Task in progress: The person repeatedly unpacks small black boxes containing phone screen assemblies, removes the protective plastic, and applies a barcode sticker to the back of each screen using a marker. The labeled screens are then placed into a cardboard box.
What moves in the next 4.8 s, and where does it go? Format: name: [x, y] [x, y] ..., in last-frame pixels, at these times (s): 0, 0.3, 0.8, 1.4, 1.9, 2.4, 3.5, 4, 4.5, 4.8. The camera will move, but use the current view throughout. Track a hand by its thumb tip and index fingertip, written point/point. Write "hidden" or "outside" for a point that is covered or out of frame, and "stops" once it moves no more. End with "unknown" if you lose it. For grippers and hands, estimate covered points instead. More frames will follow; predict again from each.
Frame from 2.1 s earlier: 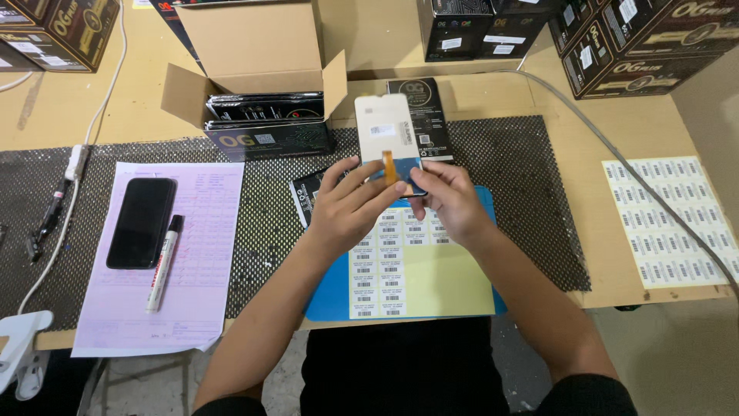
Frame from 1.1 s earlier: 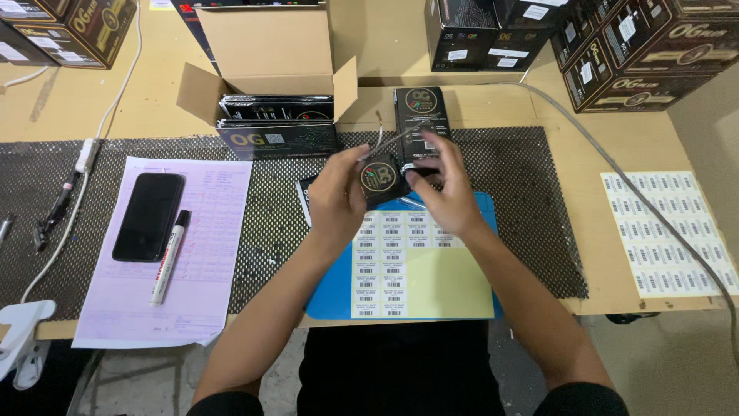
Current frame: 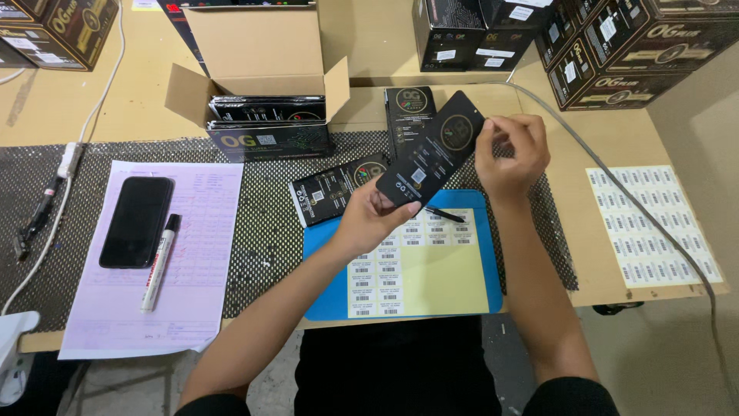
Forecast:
phone screen assembly with orange flex cable: [430, 151] [424, 143] [334, 92] [368, 101] [376, 104] [372, 98] [406, 149] [416, 190] [397, 186] [412, 170]
clear printed protective film: [430, 151] [413, 160] [382, 183] [432, 184] [415, 185] [405, 182] [422, 151] [421, 166] [401, 168] [415, 162]
left hand: [421, 206]/[415, 180] [413, 203]/[405, 183] [371, 170]/[339, 142] [382, 181]/[349, 144] [385, 188]/[355, 149] [378, 184]/[350, 144] [382, 187]/[380, 137] [377, 172]/[395, 163] [347, 156]/[363, 162] [368, 161]/[383, 171]
right hand: [491, 120]/[487, 118] [420, 162]/[418, 167] [439, 214]/[449, 200] [511, 173]/[504, 161] [474, 183]/[474, 175] [458, 181]/[458, 176] [487, 131]/[483, 142] [482, 134]/[472, 135] [462, 156]/[463, 168] [476, 141]/[474, 156]

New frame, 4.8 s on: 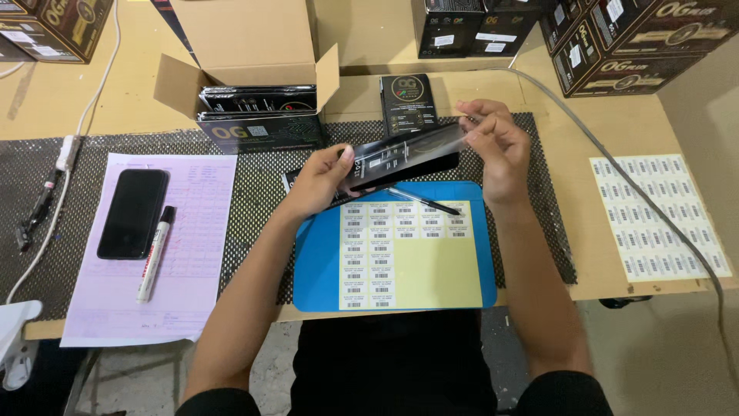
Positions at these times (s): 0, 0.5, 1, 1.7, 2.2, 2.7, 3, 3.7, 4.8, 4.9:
phone screen assembly with orange flex cable: [404, 159] [388, 106] [388, 102] [405, 129] [387, 115] [396, 123] [404, 129] [423, 154] [349, 134] [350, 136]
clear printed protective film: [406, 151] [398, 135] [407, 144] [412, 132] [387, 115] [396, 123] [404, 129] [423, 154] hidden hidden
left hand: [358, 151]/[375, 161] [363, 162]/[353, 119] [357, 163]/[347, 128] [375, 169]/[375, 143] [354, 151]/[355, 127] [366, 160]/[369, 137] [371, 165]/[376, 143] [363, 163]/[381, 140] [348, 148]/[354, 140] [349, 149]/[354, 140]
right hand: [469, 129]/[468, 144] [472, 121]/[472, 128] [478, 123]/[475, 128] [485, 112]/[482, 125] [394, 196]/[376, 172] [416, 162]/[405, 129] [458, 128]/[454, 92] [460, 136]/[472, 139] [403, 240]/[399, 231] [403, 240]/[400, 231]

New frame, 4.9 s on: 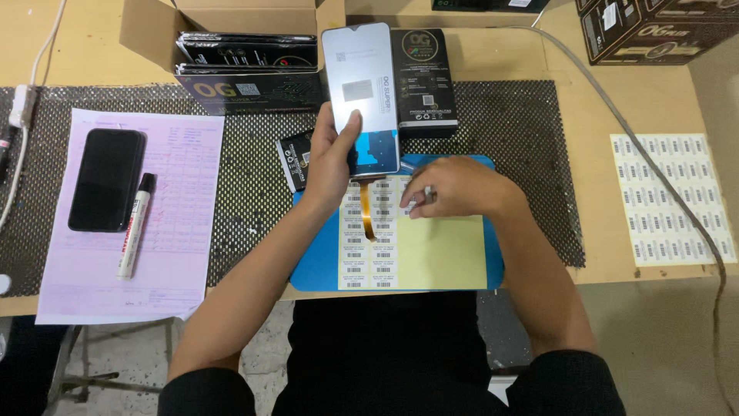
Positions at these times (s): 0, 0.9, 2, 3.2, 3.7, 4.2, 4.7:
phone screen assembly with orange flex cable: [361, 99] [368, 104] [368, 105] [420, 132] [388, 138] [361, 119] [351, 118]
black and clear ballpoint pen: [409, 166] [409, 166] [409, 166] [409, 166] [409, 166] [445, 168] [436, 169]
small white barcode sticker: hidden [421, 208] [428, 211] [413, 144] [389, 145] [363, 125] [354, 122]
left hand: [360, 114]/[365, 103] [361, 115]/[368, 104] [364, 119]/[365, 111] [419, 176]/[408, 148] [372, 127]/[386, 118] [347, 121]/[351, 94] [340, 117]/[345, 100]
right hand: [412, 218]/[407, 207] [415, 220]/[408, 197] [427, 212]/[426, 206] [412, 141]/[448, 123] [421, 136]/[422, 129] [450, 180]/[451, 167] [456, 190]/[444, 170]

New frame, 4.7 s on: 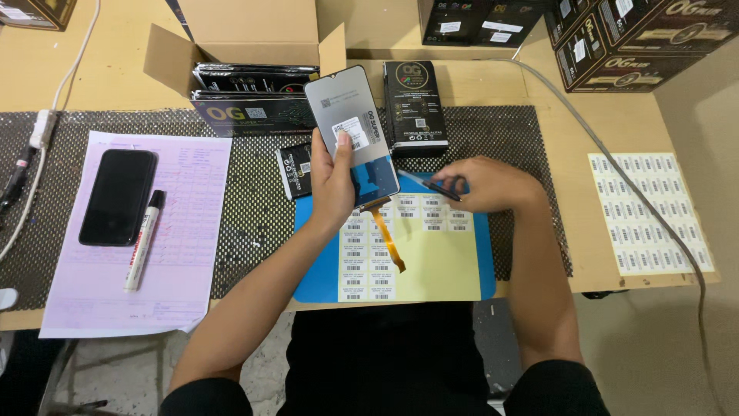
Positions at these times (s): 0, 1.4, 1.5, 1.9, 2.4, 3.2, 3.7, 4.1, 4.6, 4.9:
phone screen assembly with orange flex cable: [352, 136] [389, 152] [388, 152] [387, 155] [387, 155] [384, 153] [384, 153] [367, 139] [388, 155] [408, 172]
black and clear ballpoint pen: [430, 185] [471, 181] [472, 187] [472, 187] [469, 185] [467, 186] [461, 192] [470, 122] [438, 196] [438, 196]
small white barcode sticker: [354, 140] [392, 160] [393, 160] [393, 164] [393, 163] [391, 162] [390, 161] [372, 147] [386, 162] [404, 177]
left hand: [343, 136]/[347, 121] [388, 164]/[383, 140] [388, 168]/[388, 142] [388, 174]/[385, 147] [387, 173]/[377, 141] [383, 170]/[381, 143] [383, 167]/[385, 147] [369, 143]/[339, 123] [380, 151]/[388, 134] [389, 161]/[394, 160]
right hand: [448, 204]/[437, 186] [406, 168]/[426, 168] [406, 163]/[427, 174] [418, 152]/[435, 177] [415, 150]/[431, 176] [418, 149]/[432, 176] [417, 150]/[429, 180] [433, 149]/[449, 148] [443, 155]/[434, 109] [438, 150]/[432, 111]

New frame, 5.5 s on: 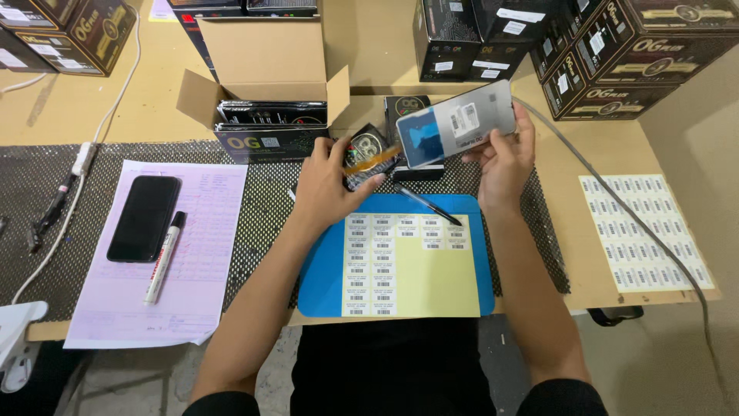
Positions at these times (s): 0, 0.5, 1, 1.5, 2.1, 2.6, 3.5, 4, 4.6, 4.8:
black printed screen pouch: [356, 162] [363, 164] [363, 168] [371, 153] [277, 114] [272, 111] hidden hidden hidden hidden
black printed screen pouch: [408, 111] [408, 111] [408, 111] [408, 111] [408, 111] [416, 137] [366, 175] [375, 174] [362, 179] [346, 177]
phone screen assembly with orange flex cable: hidden hidden hidden hidden hidden hidden hidden hidden [471, 148] [460, 164]
left hand: [382, 182]/[349, 137] [399, 185]/[360, 127] [398, 189]/[368, 136] [343, 157]/[347, 140] [276, 118]/[285, 110] [306, 129]/[290, 104] [397, 192]/[374, 138] [379, 194]/[406, 160] [376, 214]/[390, 158] [395, 207]/[398, 170]
right hand: [499, 131]/[518, 103] [494, 135]/[520, 105] [408, 175]/[413, 152] [425, 163]/[433, 131] [430, 154]/[442, 131] [437, 153]/[449, 138] [423, 188]/[417, 161] [406, 190]/[405, 186] [521, 126]/[506, 119] [502, 127]/[486, 138]

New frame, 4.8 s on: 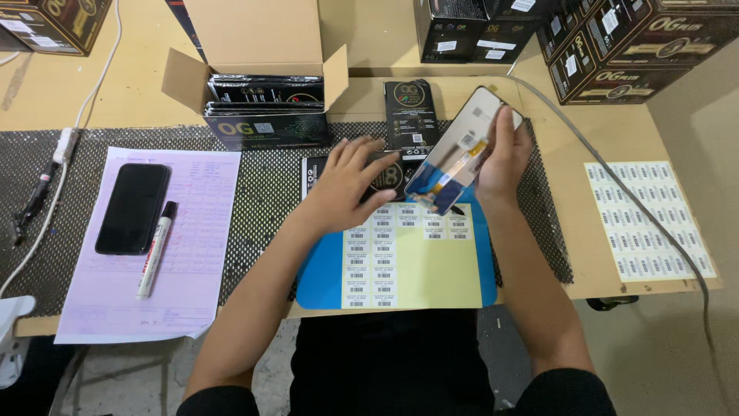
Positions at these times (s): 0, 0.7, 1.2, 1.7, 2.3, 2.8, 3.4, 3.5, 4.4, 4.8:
phone screen assembly with orange flex cable: [463, 150] [383, 126] [417, 103] [418, 104] [413, 107] [432, 101] [490, 79] [488, 79] [402, 111] [383, 142]
left hand: [396, 196]/[398, 157] [367, 149]/[379, 133] [411, 197]/[416, 188] [389, 183]/[407, 187] [402, 188]/[403, 186] [401, 180]/[411, 175] [420, 208]/[423, 184] [424, 209]/[428, 204] [411, 198]/[409, 180] [394, 183]/[408, 181]
right hand: [509, 110]/[491, 122] [403, 175]/[397, 171] [432, 158]/[424, 157] [432, 156]/[423, 157] [425, 161]/[416, 161] [437, 154]/[429, 152] [494, 111]/[478, 109] [491, 111]/[477, 113] [420, 158]/[412, 159] [412, 164]/[401, 174]

